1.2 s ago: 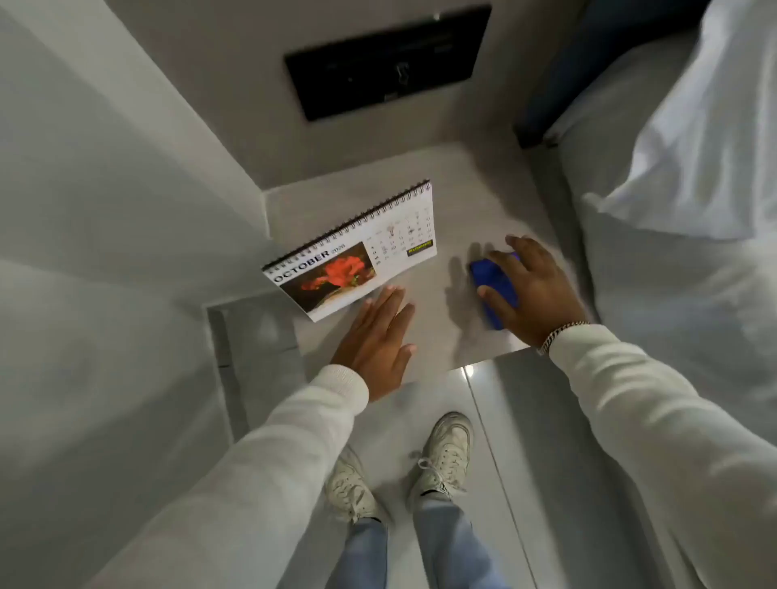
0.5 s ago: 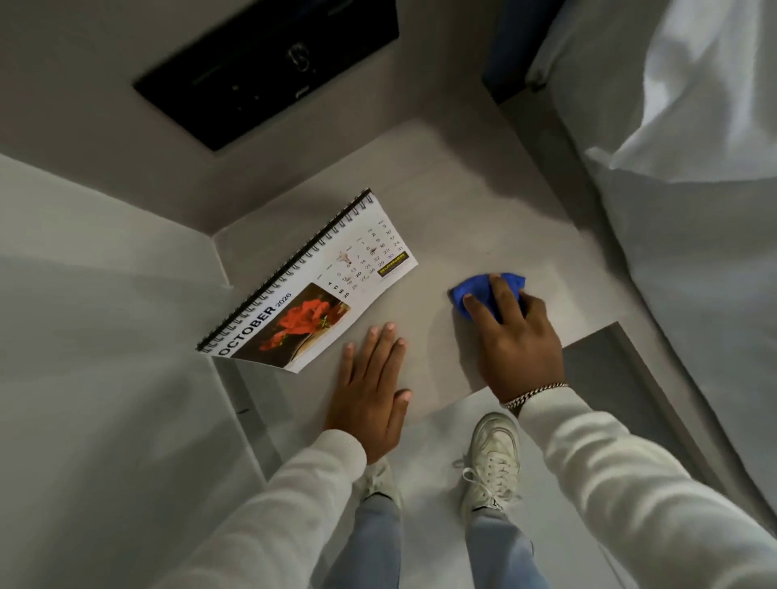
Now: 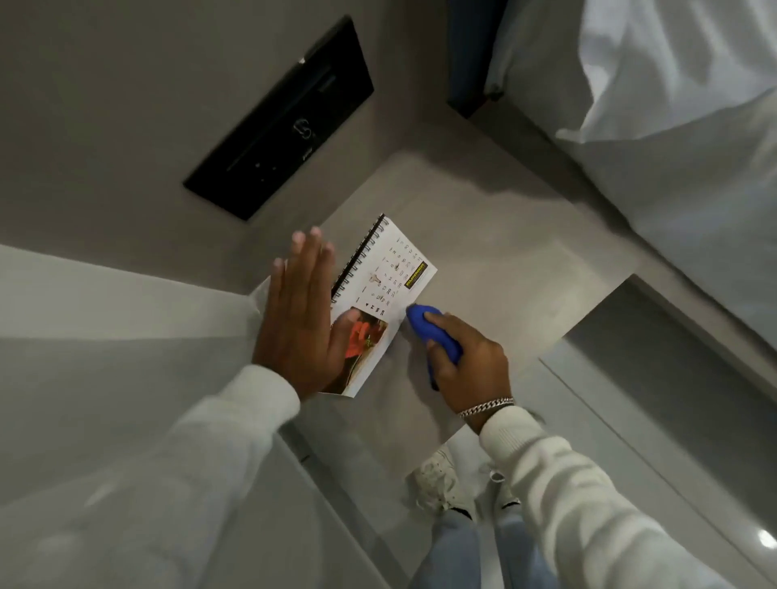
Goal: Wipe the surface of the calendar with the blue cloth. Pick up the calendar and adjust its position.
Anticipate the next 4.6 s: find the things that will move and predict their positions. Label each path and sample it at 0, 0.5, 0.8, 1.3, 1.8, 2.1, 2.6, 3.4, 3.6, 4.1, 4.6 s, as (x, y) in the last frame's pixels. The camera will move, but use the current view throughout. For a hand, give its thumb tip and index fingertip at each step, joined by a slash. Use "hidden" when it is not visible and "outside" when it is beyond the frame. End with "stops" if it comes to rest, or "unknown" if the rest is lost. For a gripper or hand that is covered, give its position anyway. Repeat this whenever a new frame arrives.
blue cloth: (435, 340) (376, 333) (372, 325) (380, 317) (390, 316) (386, 311) (385, 297) (406, 278) (406, 298) (488, 265) (501, 272)
left hand: (350, 307)/(324, 249) (372, 323)/(355, 249) (373, 321)/(354, 247) (371, 320)/(353, 245) (373, 322)/(355, 245) (375, 327)/(351, 249) (374, 326)/(354, 248) (372, 328)/(355, 248) (372, 327)/(355, 249) (375, 327)/(350, 251) (360, 322)/(308, 277)
right hand: (437, 345)/(430, 313) (365, 342)/(381, 308) (366, 335)/(380, 304) (372, 327)/(388, 298) (382, 325)/(403, 297) (376, 320)/(398, 292) (375, 307)/(400, 277) (397, 284)/(424, 258) (397, 305)/(419, 278) (503, 300)/(483, 269) (472, 323)/(480, 262)

